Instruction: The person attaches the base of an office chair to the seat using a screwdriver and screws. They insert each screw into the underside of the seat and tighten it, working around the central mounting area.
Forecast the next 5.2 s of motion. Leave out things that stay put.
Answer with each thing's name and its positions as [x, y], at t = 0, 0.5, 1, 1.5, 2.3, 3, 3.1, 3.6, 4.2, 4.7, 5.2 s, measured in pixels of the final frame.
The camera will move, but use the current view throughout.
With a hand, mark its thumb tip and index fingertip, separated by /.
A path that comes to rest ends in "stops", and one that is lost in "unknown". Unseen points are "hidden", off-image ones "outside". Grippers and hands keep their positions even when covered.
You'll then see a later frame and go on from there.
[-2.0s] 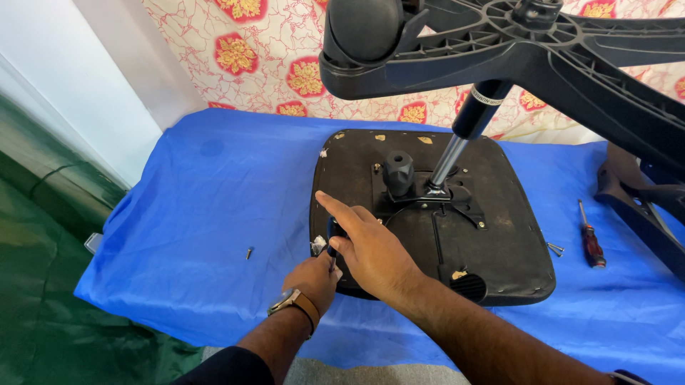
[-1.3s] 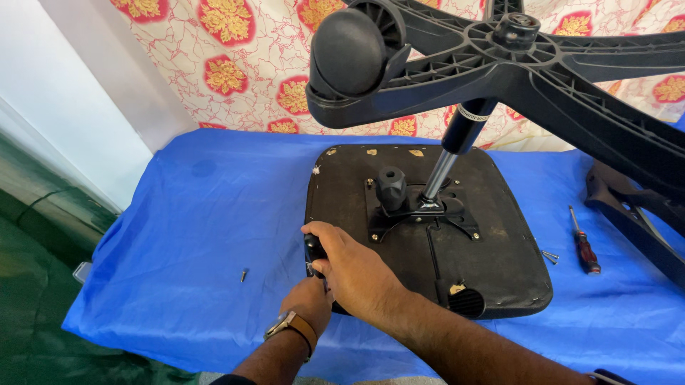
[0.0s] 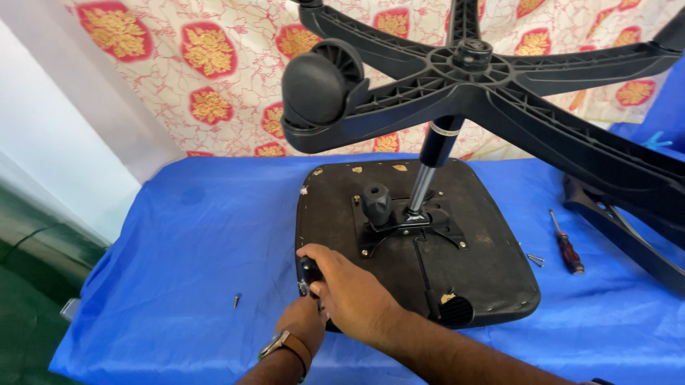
right hand: [317, 289]/[305, 253] [311, 287]/[299, 251] [310, 287]/[297, 250] [309, 287]/[296, 252] [315, 291]/[301, 256] [310, 289]/[302, 253] [304, 291]/[300, 256] [300, 289]/[293, 260] stops

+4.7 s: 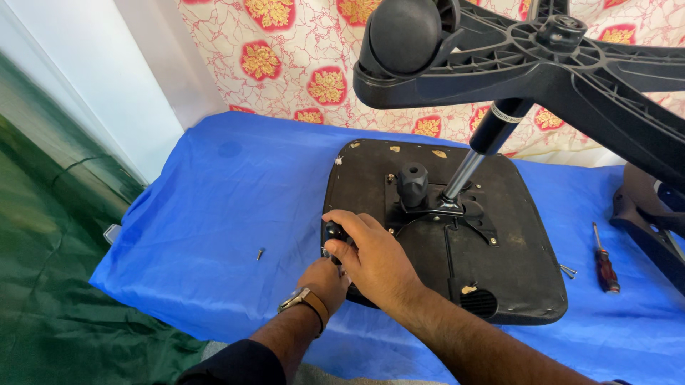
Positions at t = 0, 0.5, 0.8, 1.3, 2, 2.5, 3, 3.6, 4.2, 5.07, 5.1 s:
dark blue-handled screwdriver: [335, 237] [336, 240] [336, 240] [338, 242] [340, 239] [342, 238] [353, 230] [351, 233] [350, 231] stops
right hand: [328, 247]/[326, 221] [329, 249]/[326, 222] [335, 251]/[331, 220] [336, 253]/[333, 222] [339, 247]/[334, 217] [344, 254]/[363, 191] [399, 342]/[388, 355] [380, 217]/[378, 251] [348, 224]/[351, 183] [350, 231]/[356, 179] [350, 229]/[354, 180]

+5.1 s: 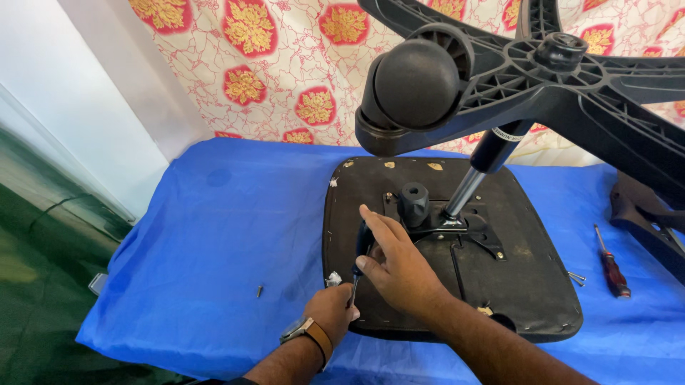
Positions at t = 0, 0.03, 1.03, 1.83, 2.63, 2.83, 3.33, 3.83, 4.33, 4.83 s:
dark blue-handled screwdriver: [361, 257] [360, 255] [362, 257] [370, 261] [375, 263] stops
right hand: [361, 264]/[362, 207] [361, 261]/[361, 209] [369, 260]/[365, 211] [380, 248]/[377, 220] [385, 244]/[385, 224] [386, 244]/[387, 224] [389, 244]/[388, 223] stops

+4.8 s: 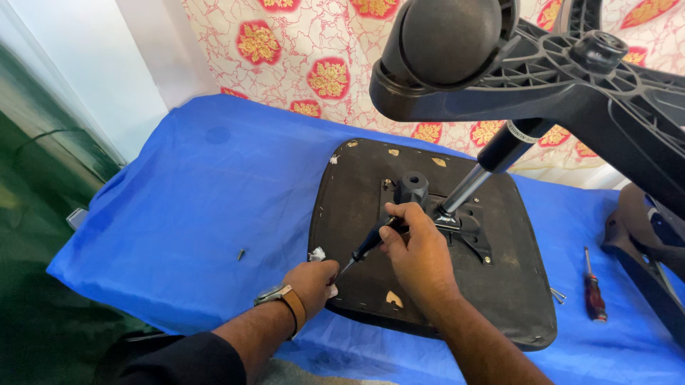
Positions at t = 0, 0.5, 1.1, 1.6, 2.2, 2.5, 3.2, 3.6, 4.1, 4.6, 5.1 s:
dark blue-handled screwdriver: [365, 246] [365, 245] [367, 249] [369, 247] [373, 251] [373, 254] [375, 264] [376, 258] [373, 254] stops
right hand: [382, 229]/[387, 208] [379, 232]/[384, 211] [383, 235]/[390, 214] [384, 234]/[392, 216] [389, 239]/[402, 224] [388, 243]/[401, 225] [394, 255]/[404, 239] [394, 251]/[403, 229] [388, 245]/[394, 213] [382, 247]/[387, 208] [381, 246]/[387, 207]

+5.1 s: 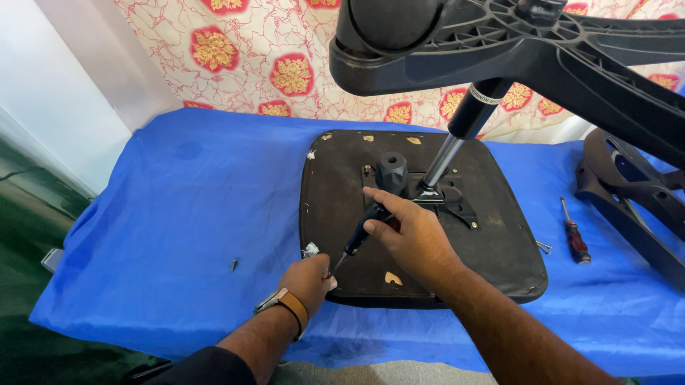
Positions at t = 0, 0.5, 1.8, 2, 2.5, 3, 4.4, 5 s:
dark blue-handled screwdriver: [358, 237] [345, 241] [338, 255] [329, 252] [340, 242] [341, 236] stops
right hand: [367, 229]/[367, 190] [352, 241]/[340, 199] [339, 250]/[330, 223] [339, 261]/[314, 232] [342, 235]/[328, 203] [334, 237]/[331, 197] [344, 239]/[326, 217] [338, 245]/[333, 215]

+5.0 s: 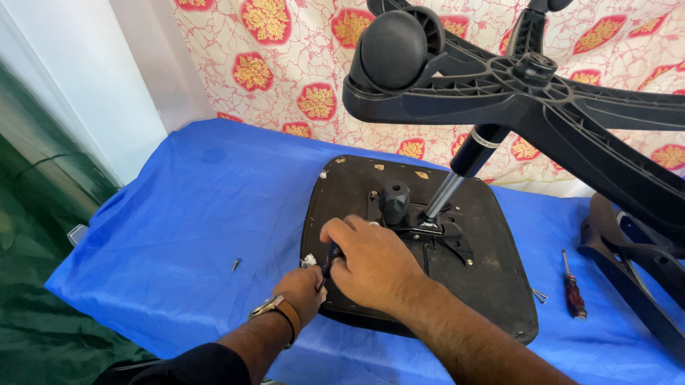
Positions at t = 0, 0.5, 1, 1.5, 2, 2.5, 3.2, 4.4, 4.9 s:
dark blue-handled screwdriver: [331, 258] [333, 254] [327, 270] [329, 254] [328, 261] [324, 260] [326, 274] [326, 264] [329, 265]
right hand: [330, 261]/[330, 234] [318, 260]/[331, 228] [321, 256]/[338, 229] [310, 263]/[327, 235] [311, 262]/[330, 242] [310, 260]/[332, 254] [312, 244]/[342, 249] [312, 266]/[316, 244] [313, 269]/[324, 235]

